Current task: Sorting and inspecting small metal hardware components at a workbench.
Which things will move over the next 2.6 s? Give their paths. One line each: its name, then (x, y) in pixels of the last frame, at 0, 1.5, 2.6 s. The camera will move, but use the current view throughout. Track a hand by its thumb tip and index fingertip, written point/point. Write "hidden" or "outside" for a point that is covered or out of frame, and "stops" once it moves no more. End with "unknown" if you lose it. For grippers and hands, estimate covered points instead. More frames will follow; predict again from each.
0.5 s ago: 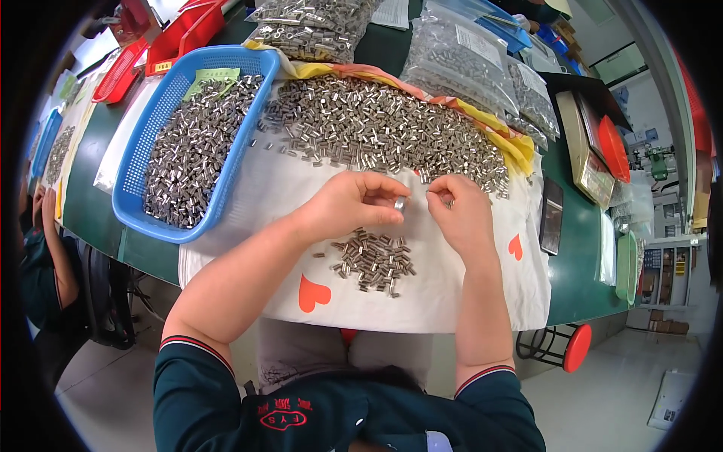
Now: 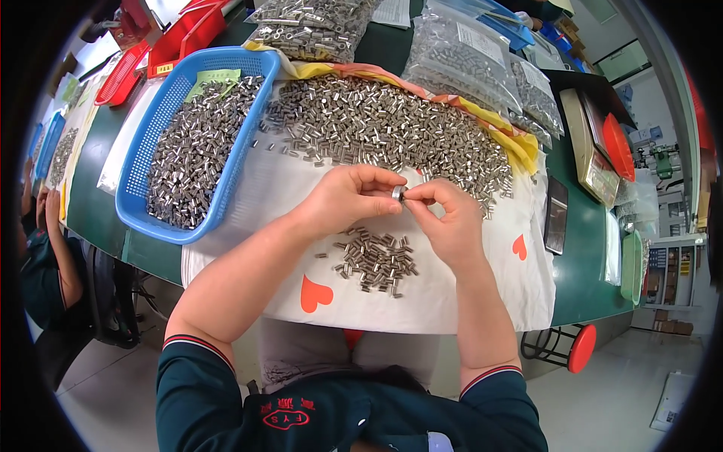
right hand: (410, 205)/(411, 198) (423, 194)/(424, 190) (411, 205)/(412, 200)

